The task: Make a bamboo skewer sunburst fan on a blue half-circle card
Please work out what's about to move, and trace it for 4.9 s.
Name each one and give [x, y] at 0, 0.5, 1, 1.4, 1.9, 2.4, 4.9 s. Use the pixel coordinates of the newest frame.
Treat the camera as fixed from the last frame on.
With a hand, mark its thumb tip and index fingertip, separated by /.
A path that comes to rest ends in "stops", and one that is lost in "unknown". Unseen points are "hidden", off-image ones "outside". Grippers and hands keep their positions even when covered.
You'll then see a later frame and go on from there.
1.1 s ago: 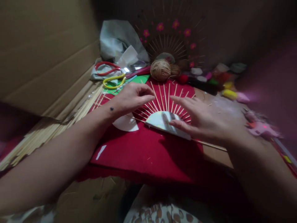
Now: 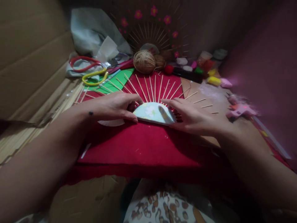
left hand: [138, 119]/[142, 108] [138, 120]/[141, 107] [139, 117]/[143, 106] [141, 116]/[145, 104] [141, 100]/[140, 99] [139, 113]/[142, 110] [142, 112]/[146, 96]
right hand: [171, 123]/[161, 104] [176, 120]/[169, 114] [174, 125]/[169, 117] [182, 125]/[175, 118] [187, 128]/[183, 127] [177, 121]/[173, 121] unknown

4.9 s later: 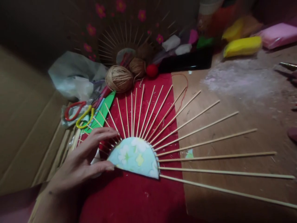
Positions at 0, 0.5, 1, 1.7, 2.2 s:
blue floral half-circle card: [135, 157] [135, 157] [137, 159] [129, 164] [130, 165]
left hand: [114, 162]/[117, 136] [106, 169]/[112, 146] [103, 168]/[107, 168] [103, 170]/[108, 172] [107, 167]/[111, 168]

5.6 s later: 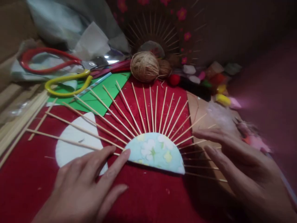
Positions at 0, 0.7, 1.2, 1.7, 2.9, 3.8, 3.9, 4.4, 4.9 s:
blue floral half-circle card: [154, 152] [156, 149] [154, 147] [158, 149] [158, 151] [155, 150] [162, 153] [155, 150] [149, 145]
left hand: [117, 176]/[128, 149] [137, 166]/[140, 147] [133, 156]/[138, 148] [143, 160]/[145, 153] [149, 159]/[148, 149] [151, 152]/[151, 142] [154, 157]/[155, 143] [181, 221]/[168, 169] [162, 191]/[149, 154]
right hand: [207, 149]/[195, 135] [182, 169]/[174, 164] [179, 169]/[174, 168] [183, 163]/[175, 162] [172, 167]/[165, 160] [183, 165]/[177, 166] [199, 166]/[192, 172] [194, 177]/[185, 175] [169, 167]/[152, 148]

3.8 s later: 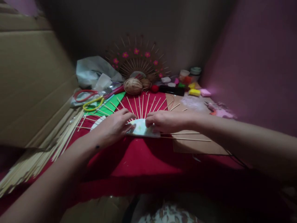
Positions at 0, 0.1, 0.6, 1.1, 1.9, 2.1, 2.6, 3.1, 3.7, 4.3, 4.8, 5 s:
blue floral half-circle card: [142, 128] [145, 128] [142, 128] [140, 129] [142, 130] [141, 129] [138, 128] [136, 129] [134, 136] [142, 103] [158, 93] [156, 101]
bamboo skewer fan frame: [142, 113] [142, 113] [142, 113] [142, 113] [142, 113] [142, 113] [142, 113] [139, 113] [138, 115] [142, 74] [157, 69] [155, 77]
left hand: [135, 125]/[137, 123] [137, 126]/[139, 122] [161, 166]/[150, 137] [148, 151]/[139, 132] [146, 139]/[140, 123] [147, 140]/[142, 124] [122, 137]/[119, 134] [110, 140]/[109, 134] [131, 135]/[132, 131] [130, 109]/[124, 100] [146, 104]/[145, 104] [130, 70]/[132, 70]
right hand: [156, 130]/[152, 131] [162, 126]/[159, 131] [162, 135]/[160, 138] [154, 139]/[141, 129] [152, 140]/[139, 130] [150, 140]/[141, 134] [148, 135]/[141, 127] [144, 135]/[138, 125] [147, 141]/[133, 129] [153, 114]/[151, 107] [159, 94]/[158, 91] [157, 100]/[155, 95]

